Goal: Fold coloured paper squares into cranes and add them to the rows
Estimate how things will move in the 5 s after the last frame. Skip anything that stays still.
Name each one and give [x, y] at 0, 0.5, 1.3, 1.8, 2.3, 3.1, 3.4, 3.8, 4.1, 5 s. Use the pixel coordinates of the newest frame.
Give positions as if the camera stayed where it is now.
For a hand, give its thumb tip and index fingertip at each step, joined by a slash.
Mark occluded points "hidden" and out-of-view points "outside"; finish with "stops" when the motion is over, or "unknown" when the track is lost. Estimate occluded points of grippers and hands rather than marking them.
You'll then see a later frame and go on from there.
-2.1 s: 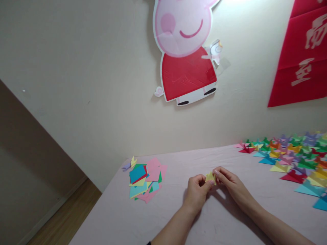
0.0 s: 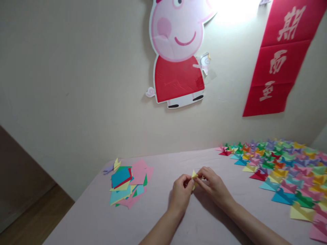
pale yellow paper crane: [195, 176] [230, 158] stops
left hand: [194, 180]/[196, 183] [192, 182]/[196, 181] [191, 183]/[195, 181] [190, 184]/[194, 181] [158, 186]/[163, 177] [116, 192]/[120, 182] [126, 199]/[127, 188] [118, 198]/[118, 191] [119, 199]/[119, 192] [128, 206]/[130, 192]
right hand: [195, 178]/[197, 183] [231, 154]/[234, 158] [229, 154]/[232, 159] [226, 155]/[226, 153] [204, 201]/[201, 200] [202, 204]/[202, 207] [202, 204]/[201, 207] [203, 202]/[200, 205] [204, 203]/[201, 206] [203, 206]/[200, 208]

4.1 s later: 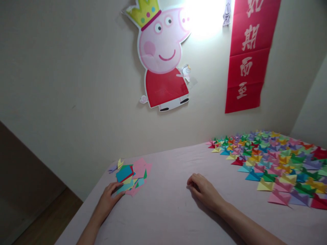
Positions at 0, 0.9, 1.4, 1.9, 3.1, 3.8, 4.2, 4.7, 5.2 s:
pink paper square: [139, 166] [139, 166] [139, 166] [139, 166] hidden [190, 187] [187, 188] [184, 189] [184, 187]
left hand: [124, 189]/[123, 185] [131, 195]/[132, 184] [133, 192]/[134, 186] [133, 193]/[135, 190] unknown
right hand: [191, 186]/[189, 188] [190, 188]/[188, 190] [192, 188]/[189, 190] [190, 189]/[188, 191] [189, 188]/[187, 188] [199, 184]/[199, 188] [192, 189]/[195, 194] [185, 180]/[186, 183] [186, 180]/[187, 185]

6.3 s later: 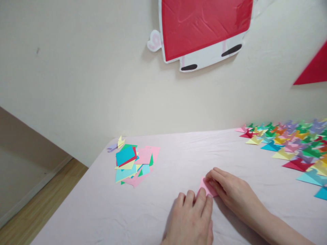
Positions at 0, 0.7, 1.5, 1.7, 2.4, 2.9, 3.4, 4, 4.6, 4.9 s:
pink paper square: [207, 189] [209, 188] [209, 189] [206, 191] [218, 200] [212, 190] stops
left hand: [214, 218]/[210, 194] [214, 219]/[205, 197] [203, 220]/[197, 197] [197, 218]/[199, 185] [208, 214]/[213, 202] [225, 229]/[207, 193] [225, 235]/[208, 195] [225, 236]/[212, 196] [226, 234]/[210, 196] [223, 234]/[202, 198]
right hand: [212, 181]/[210, 187] [214, 193]/[207, 184] [226, 185]/[218, 179] [219, 194]/[211, 186] [231, 195]/[218, 196] [222, 188]/[224, 197] [216, 180]/[216, 185] [215, 181]/[214, 187] [213, 192]/[210, 186] [220, 192]/[212, 184]

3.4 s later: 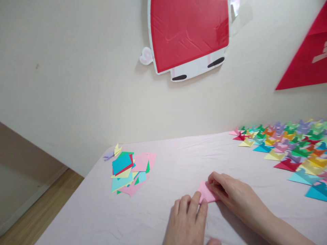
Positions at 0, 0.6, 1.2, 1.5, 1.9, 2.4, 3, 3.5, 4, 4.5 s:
pink paper square: [206, 193] [207, 193] [208, 193] [207, 193] [209, 193] [212, 202] [213, 200] [210, 200] stops
left hand: [222, 242]/[204, 201] [222, 243]/[208, 201] [223, 241]/[206, 201] [220, 241]/[199, 204] [209, 238]/[193, 205] [212, 240]/[203, 196] outside/[208, 204] [212, 224]/[212, 215] stops
right hand: [212, 185]/[212, 189] [211, 185]/[210, 192] [209, 197]/[206, 191] [215, 197]/[208, 189] [235, 194]/[220, 183] [223, 199]/[216, 206] [218, 198]/[223, 208] [213, 192]/[215, 198] [211, 193]/[213, 197] [210, 190]/[214, 198]

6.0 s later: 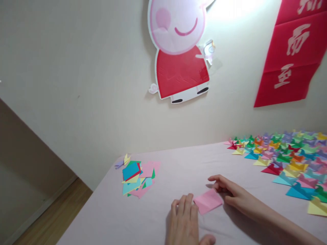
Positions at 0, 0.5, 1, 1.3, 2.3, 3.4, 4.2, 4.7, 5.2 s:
pink paper square: [208, 201] [210, 194] [207, 203] [205, 197] [207, 199] [207, 199] [206, 197] [205, 198] [204, 198]
left hand: [212, 228]/[197, 207] [211, 205]/[212, 200] [196, 211]/[201, 213] [207, 220]/[205, 201] [205, 217]/[207, 205] [204, 217]/[207, 203] outside/[208, 205] outside/[200, 208] [196, 214]/[193, 191]
right hand: [227, 201]/[208, 183] [229, 225]/[212, 211] [218, 204]/[218, 208] [211, 192]/[216, 201] [210, 190]/[209, 196] [209, 190]/[208, 195] [209, 198]/[205, 193] [222, 202]/[207, 190] [215, 204]/[206, 191]

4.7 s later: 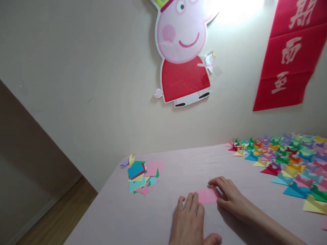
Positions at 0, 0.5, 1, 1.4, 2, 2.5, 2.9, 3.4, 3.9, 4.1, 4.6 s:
pink paper square: [207, 196] [205, 196] [208, 195] [201, 182] [197, 178] [201, 181] [200, 182] [200, 181] [199, 179] [199, 175] [204, 177]
left hand: [222, 240]/[202, 206] [198, 210]/[195, 189] [212, 205]/[206, 198] [195, 172]/[190, 179] [194, 171]/[189, 167] [205, 184]/[195, 167] [202, 179]/[200, 179] [201, 177]/[198, 178] [195, 174]/[192, 174] [203, 178]/[202, 184] [199, 179]/[202, 183]
right hand: [222, 199]/[209, 188] [216, 201]/[207, 190] [211, 191]/[216, 197] [206, 179]/[202, 172] [206, 179]/[201, 177] [207, 177]/[205, 180] [205, 179]/[202, 183] [203, 179]/[205, 184] [205, 177]/[207, 183] [207, 178]/[208, 184] [207, 180]/[203, 176]

